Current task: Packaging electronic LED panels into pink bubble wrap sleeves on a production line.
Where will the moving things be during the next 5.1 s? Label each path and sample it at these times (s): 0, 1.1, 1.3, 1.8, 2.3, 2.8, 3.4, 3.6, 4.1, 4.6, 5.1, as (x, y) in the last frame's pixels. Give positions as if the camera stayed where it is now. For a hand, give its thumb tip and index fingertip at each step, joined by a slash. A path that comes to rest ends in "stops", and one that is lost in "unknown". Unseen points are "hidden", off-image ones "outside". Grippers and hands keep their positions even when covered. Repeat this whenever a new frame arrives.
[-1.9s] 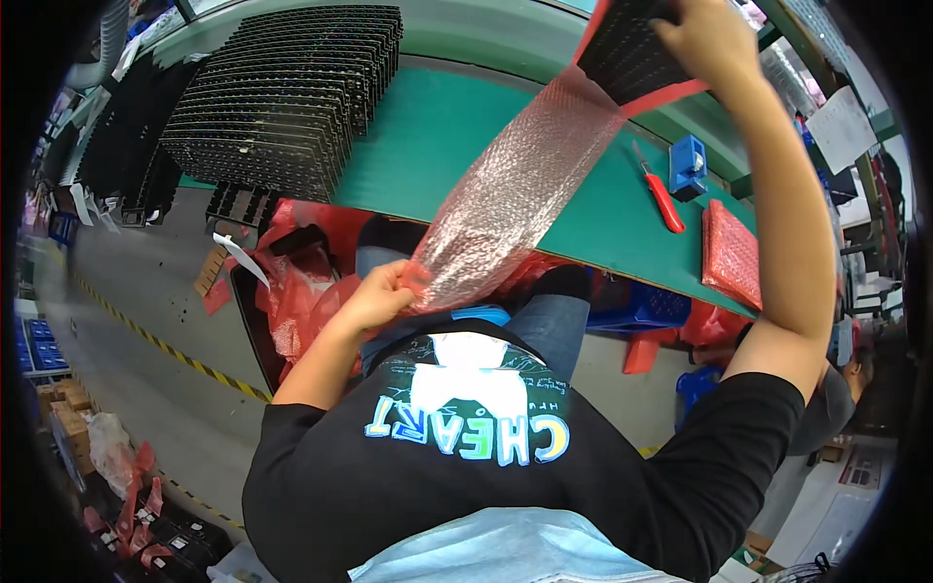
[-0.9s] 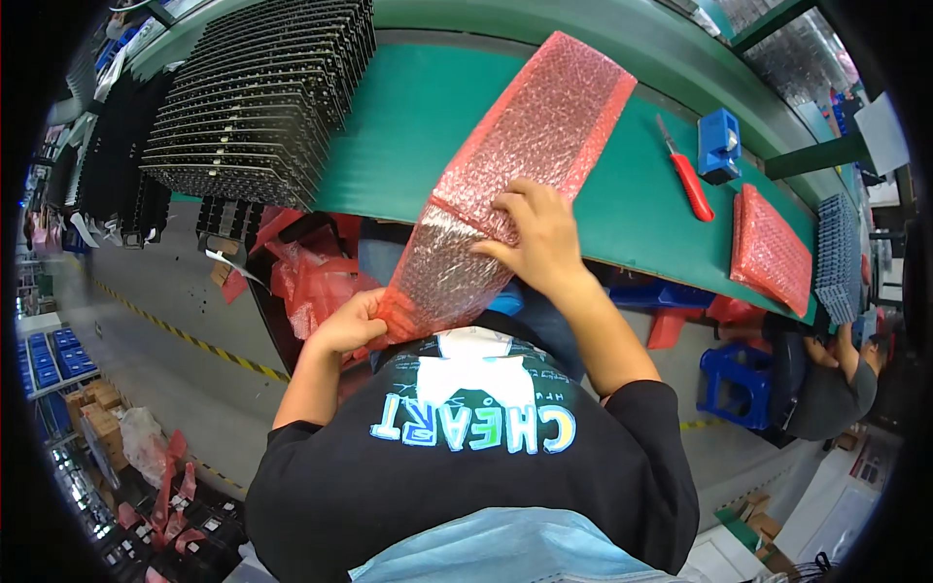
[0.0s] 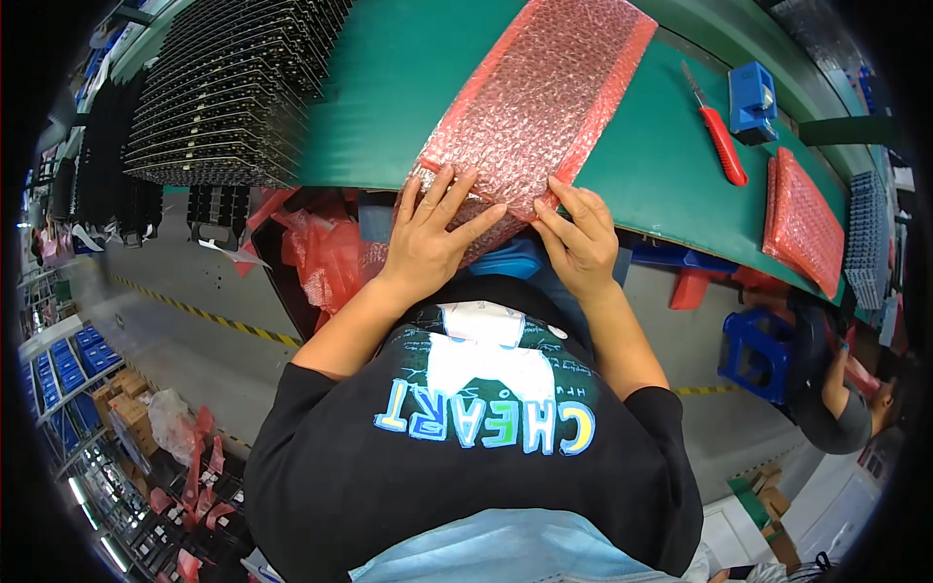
pink bubble wrap sheet: (525, 124) (492, 138) (502, 141) (510, 113) (517, 195) (517, 195) (517, 195) (517, 195) (504, 178) (515, 144) (511, 132)
black LED panel: hidden (210, 167) (202, 165) (186, 180) (194, 347) (387, 262) (546, 65) (543, 68) (546, 87) stops
left hand: (469, 229)/(497, 207) (187, 176)/(170, 173) (208, 161)/(191, 159) (164, 166)/(154, 174) (106, 347)/(114, 353) (317, 273)/(330, 243) (402, 147)/(423, 136) (426, 155)/(431, 148) (443, 181)/(436, 146) (451, 178)/(439, 139) (450, 176)/(432, 142)
right hand: (538, 220)/(537, 204) (497, 203)/(478, 170) (502, 210)/(484, 176) (491, 213)/(476, 174) (505, 280)/(489, 251) (571, 176)/(546, 177) (648, 20)/(635, 24) (633, 11)/(622, 18) (630, 25)/(625, 35) (607, 31)/(626, 57) (612, 14)/(644, 36)

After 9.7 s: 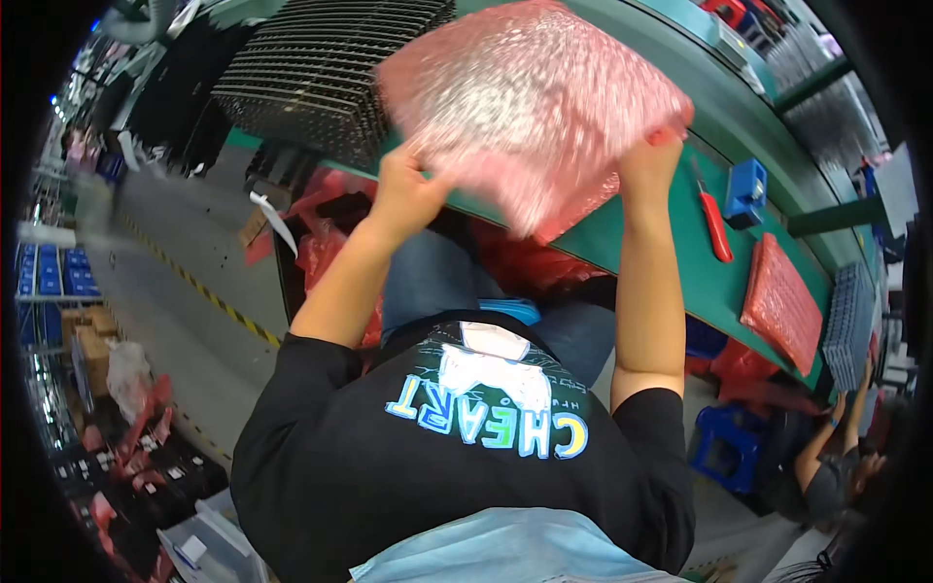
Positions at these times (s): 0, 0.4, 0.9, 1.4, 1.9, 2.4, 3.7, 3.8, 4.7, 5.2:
pink bubble wrap sheet: (536, 109) (582, 156) (594, 149) (596, 154) (603, 150) (633, 78) (569, 201) (570, 200) (572, 191) (577, 190)
left hand: (452, 169)/(449, 152) (525, 214)/(529, 196) (527, 214)/(529, 197) (529, 216)/(532, 197) (531, 220)/(531, 195) (574, 110)/(560, 41) (497, 303)/(506, 288) (497, 299)/(502, 287) (524, 312)/(550, 278) (530, 307)/(557, 272)
right hand: (618, 116)/(621, 110) (669, 136)/(672, 142) (670, 104)/(674, 110) (675, 124)/(689, 132) (679, 100)/(680, 101) (728, 19)/(730, 9) (564, 321)/(561, 310) (569, 315)/(568, 307) (583, 266)/(595, 285) (750, 224)/(745, 225)

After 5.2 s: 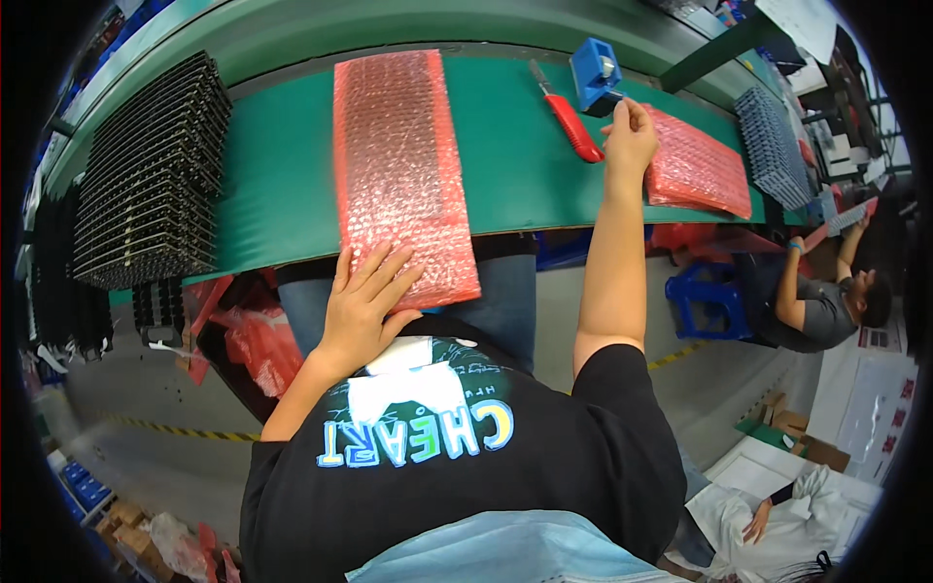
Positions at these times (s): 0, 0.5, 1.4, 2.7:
piece of clear tape: (617, 95) (616, 93) (546, 156) (407, 201)
right hand: (611, 101)/(607, 105) (617, 90)/(611, 95) (557, 166)/(558, 160) (414, 191)/(439, 160)

